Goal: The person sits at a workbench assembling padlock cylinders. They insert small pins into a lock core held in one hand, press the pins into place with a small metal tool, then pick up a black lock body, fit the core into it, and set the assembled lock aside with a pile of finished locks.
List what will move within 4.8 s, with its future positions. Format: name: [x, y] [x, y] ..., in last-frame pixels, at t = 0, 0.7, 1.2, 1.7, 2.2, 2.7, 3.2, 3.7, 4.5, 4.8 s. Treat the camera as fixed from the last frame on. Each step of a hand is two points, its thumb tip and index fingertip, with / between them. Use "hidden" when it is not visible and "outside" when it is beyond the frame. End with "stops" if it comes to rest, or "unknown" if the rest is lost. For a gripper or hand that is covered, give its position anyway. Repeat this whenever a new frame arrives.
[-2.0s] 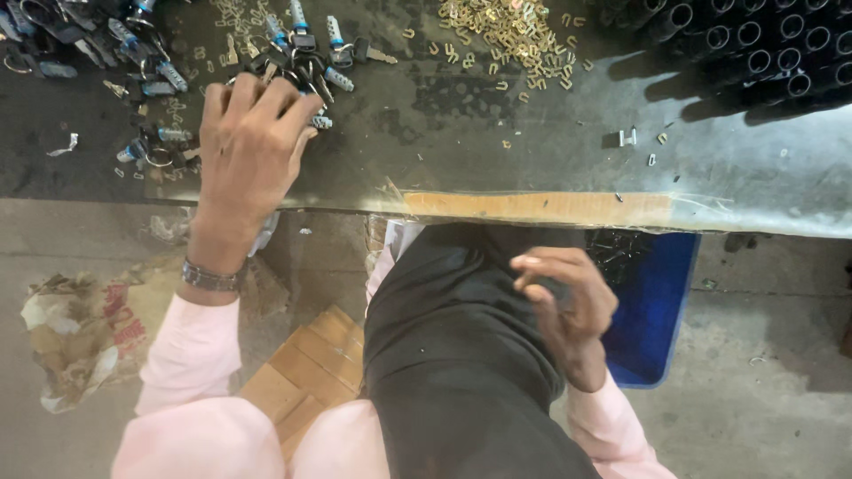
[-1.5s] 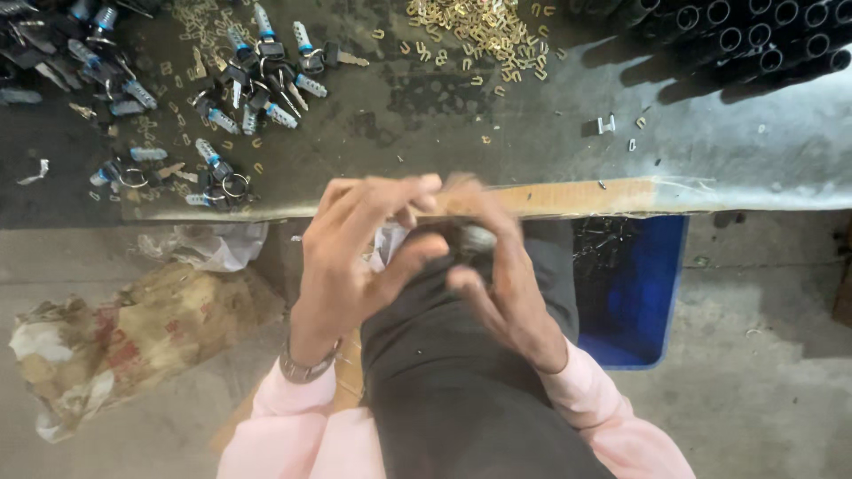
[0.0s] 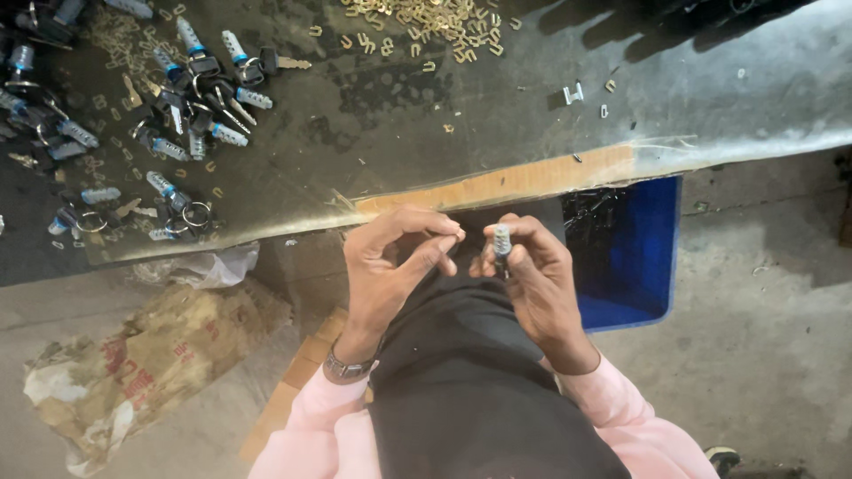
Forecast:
silver and blue lock core with keys: [502, 247] [486, 241] [488, 252] [449, 266] [427, 229] [459, 256] [472, 249] [484, 254] hidden hidden
black cylindrical lock body: hidden hidden hidden hidden hidden [557, 230] [517, 250] [513, 252] hidden hidden
silver and blue lock core with keys: [218, 130] [218, 130] [218, 130] [218, 130] [218, 130] [218, 130] [218, 130] [218, 130] [208, 136] [226, 159]
left hand: [444, 239]/[448, 226] [456, 239]/[453, 227] [470, 251]/[470, 227] [461, 269]/[454, 250] [412, 244]/[435, 218] [452, 256]/[460, 257] [466, 255]/[464, 247] [468, 267]/[469, 253] [208, 154]/[231, 138] [261, 152]/[247, 144]
right hand: [512, 251]/[491, 232] [494, 255]/[492, 237] [487, 268]/[493, 254] [612, 96]/[641, 71] unknown

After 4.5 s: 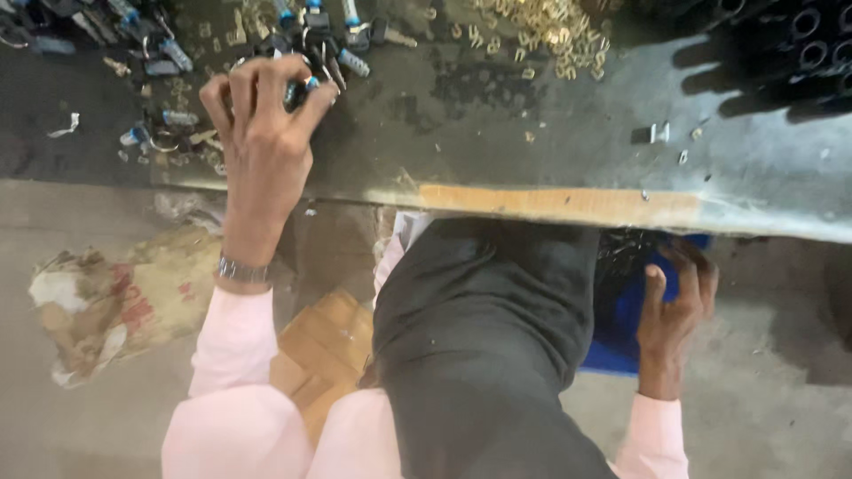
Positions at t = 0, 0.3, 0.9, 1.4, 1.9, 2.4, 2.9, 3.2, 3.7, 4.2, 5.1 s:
silver and blue lock core with keys: [306, 88] [335, 111] [539, 285] [616, 267] [624, 272] [578, 258] [570, 258] [555, 251] [543, 249] [530, 252] [525, 257]
left hand: [293, 105]/[320, 96] [359, 114]/[351, 104] [494, 65]/[562, 10] [497, 165]/[518, 117] [487, 220]/[487, 169] [466, 197]/[462, 188] [425, 171]/[432, 151] [469, 212]/[463, 172] [470, 228]/[472, 190] [450, 220]/[450, 205] [493, 248]/[496, 232]
right hand: [646, 262]/[656, 250] [535, 293]/[554, 252] [572, 279]/[559, 255] [604, 283]/[669, 225] [624, 294]/[611, 231] [581, 280]/[557, 253] [586, 261]/[546, 257] [550, 258]/[535, 245] [534, 257]/[523, 243] [526, 258]/[525, 239] [528, 267]/[522, 257]

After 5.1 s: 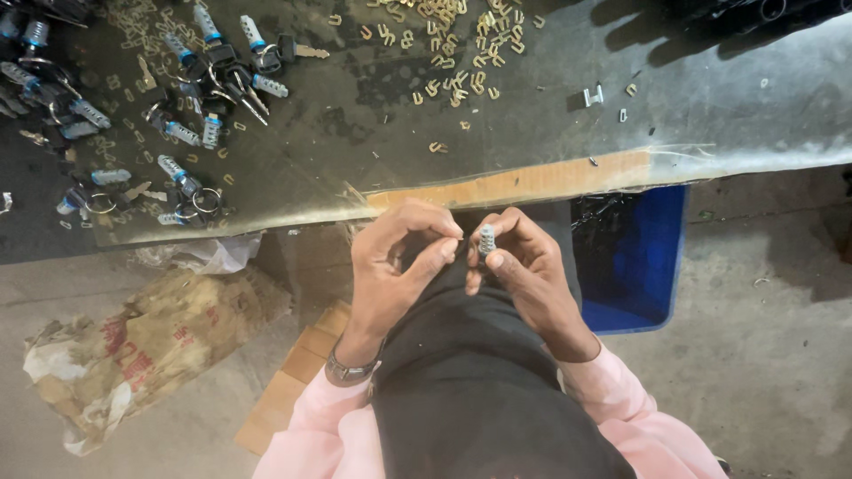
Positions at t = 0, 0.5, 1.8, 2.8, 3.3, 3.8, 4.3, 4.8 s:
silver and blue lock core with keys: [486, 243] [488, 247] [469, 240] [483, 246] [502, 268] hidden hidden hidden
black cylindrical lock body: hidden hidden hidden [530, 247] [526, 269] hidden hidden hidden
silver and blue lock core with keys: [261, 82] [261, 82] [261, 82] [261, 82] [261, 82] [261, 82] [249, 96] [531, 245]
left hand: [451, 242]/[449, 226] [468, 240]/[466, 232] [466, 262]/[481, 231] [473, 251]/[476, 246] [483, 278]/[490, 262] [302, 146]/[321, 134] [285, 110]/[269, 95] [432, 222]/[426, 198]
right hand: [491, 253]/[485, 243] [494, 255]/[496, 247] [719, 23]/[780, 16] [559, 234]/[554, 220] [541, 238]/[541, 248] [649, 227]/[651, 232] [489, 269]/[507, 249] [523, 244]/[504, 249]

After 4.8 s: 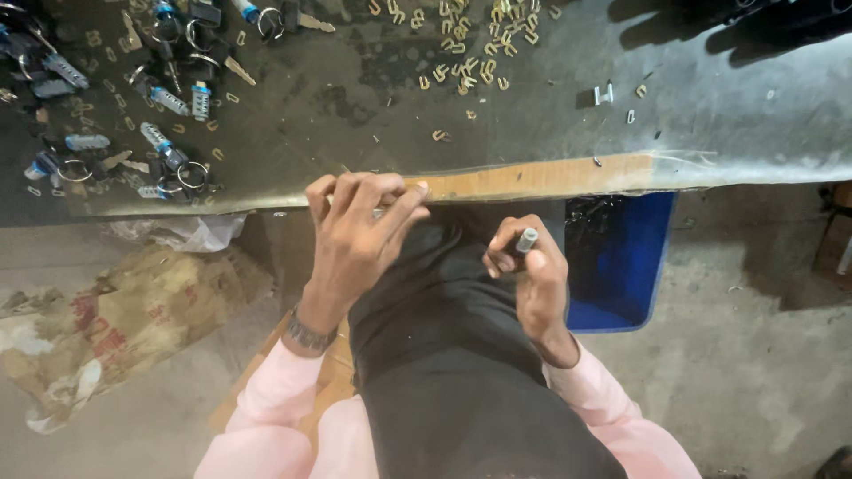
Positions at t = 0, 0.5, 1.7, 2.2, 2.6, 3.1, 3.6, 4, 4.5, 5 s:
silver and blue lock core with keys: [526, 242] [507, 237] [510, 246] [503, 249] [505, 268] [479, 236] [479, 206] [415, 189] [438, 179] [547, 265]
small brass U-shaped clip: hidden [478, 243] [487, 236] [501, 238] hidden hidden hidden hidden hidden hidden
left hand: [428, 213]/[423, 188] [459, 243]/[460, 232] [481, 234]/[480, 223] [493, 243]/[493, 231] [499, 270]/[507, 244] [483, 242]/[480, 220] [464, 220]/[466, 188] [408, 213]/[402, 201] [441, 197]/[430, 191] [384, 171]/[385, 149]
right hand: [518, 241]/[498, 245] [504, 247]/[498, 230] [519, 256]/[509, 233] [508, 261]/[507, 246] [504, 276]/[515, 270] [617, 203]/[627, 185] [482, 213]/[486, 194] [506, 195]/[463, 162] [516, 192]/[462, 158] [541, 284]/[525, 251]

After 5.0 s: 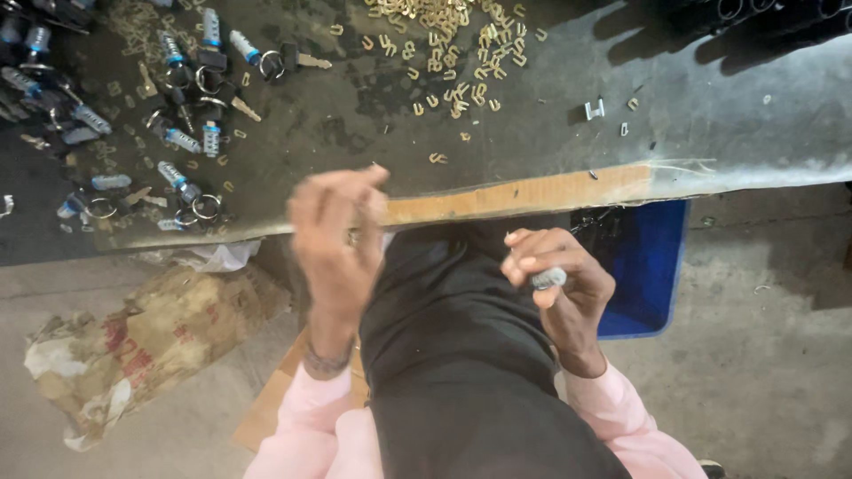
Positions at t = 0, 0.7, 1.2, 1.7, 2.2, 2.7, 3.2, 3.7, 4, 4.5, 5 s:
silver and blue lock core with keys: [546, 279] [496, 266] [481, 253] [485, 261] [481, 262] [478, 279] [471, 263] [485, 247] [491, 245] [483, 246] [481, 250]
small brass U-shaped clip: [437, 158] [437, 158] [437, 158] [437, 158] [437, 158] [437, 158] [437, 158] [437, 158] [439, 156] [452, 198] [466, 244]
left hand: [383, 194]/[382, 173] [358, 199]/[349, 168] [359, 238]/[353, 230] [472, 262]/[462, 254] [469, 266]/[458, 258] [459, 271]/[449, 264] [422, 183]/[391, 123] [416, 223]/[402, 179] [455, 219]/[430, 160] [411, 226]/[403, 221] [453, 248]/[446, 234]
right hand: [539, 299]/[523, 265] [491, 280]/[495, 258] [483, 268]/[488, 251] [475, 279]/[496, 262] [470, 285]/[488, 262] [471, 294]/[490, 274] [475, 274]/[474, 260] [486, 257]/[493, 248] [493, 255]/[502, 245] [486, 255]/[496, 244] [487, 262]/[492, 250]

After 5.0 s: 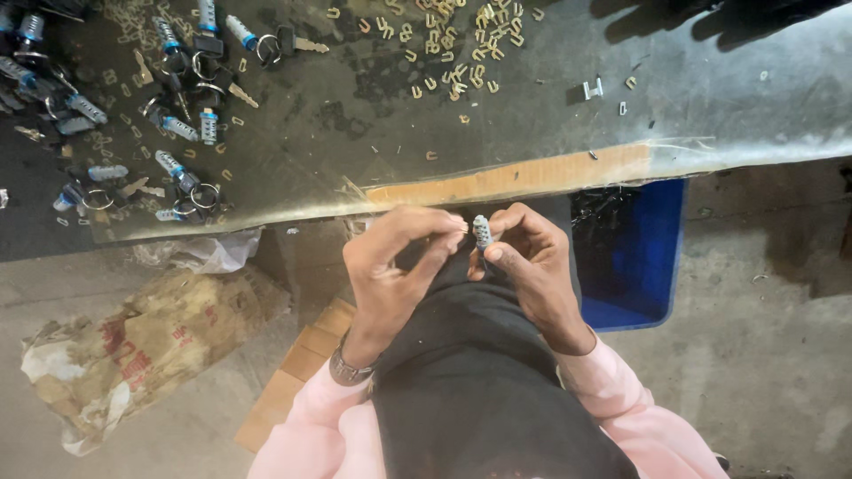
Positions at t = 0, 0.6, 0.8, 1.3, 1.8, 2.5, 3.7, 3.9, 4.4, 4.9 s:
silver and blue lock core with keys: [482, 237] [484, 237] [483, 237] [486, 274] [469, 232] [461, 243] [571, 266] hidden hidden hidden
black cylindrical lock body: hidden hidden hidden hidden hidden [564, 231] [595, 268] hidden hidden hidden
silver and blue lock core with keys: [250, 41] [250, 41] [250, 41] [250, 41] [250, 41] [250, 41] [250, 41] [250, 41] [403, 157] [531, 229]
left hand: [453, 233]/[447, 218] [465, 236]/[459, 224] [466, 234]/[464, 222] [483, 293]/[484, 263] [455, 242]/[482, 221] [452, 251]/[463, 244] [460, 269]/[467, 225] [271, 98]/[250, 68] [381, 178]/[373, 169] [446, 224]/[427, 170]
right hand: [487, 248]/[492, 236] [483, 249]/[490, 238] [483, 252]/[488, 240] [541, 252]/[539, 231] [694, 14]/outside [591, 239]/[567, 206] [601, 240]/[588, 244] [657, 217]/[672, 216] [495, 228]/[449, 207] [531, 241]/[531, 220]

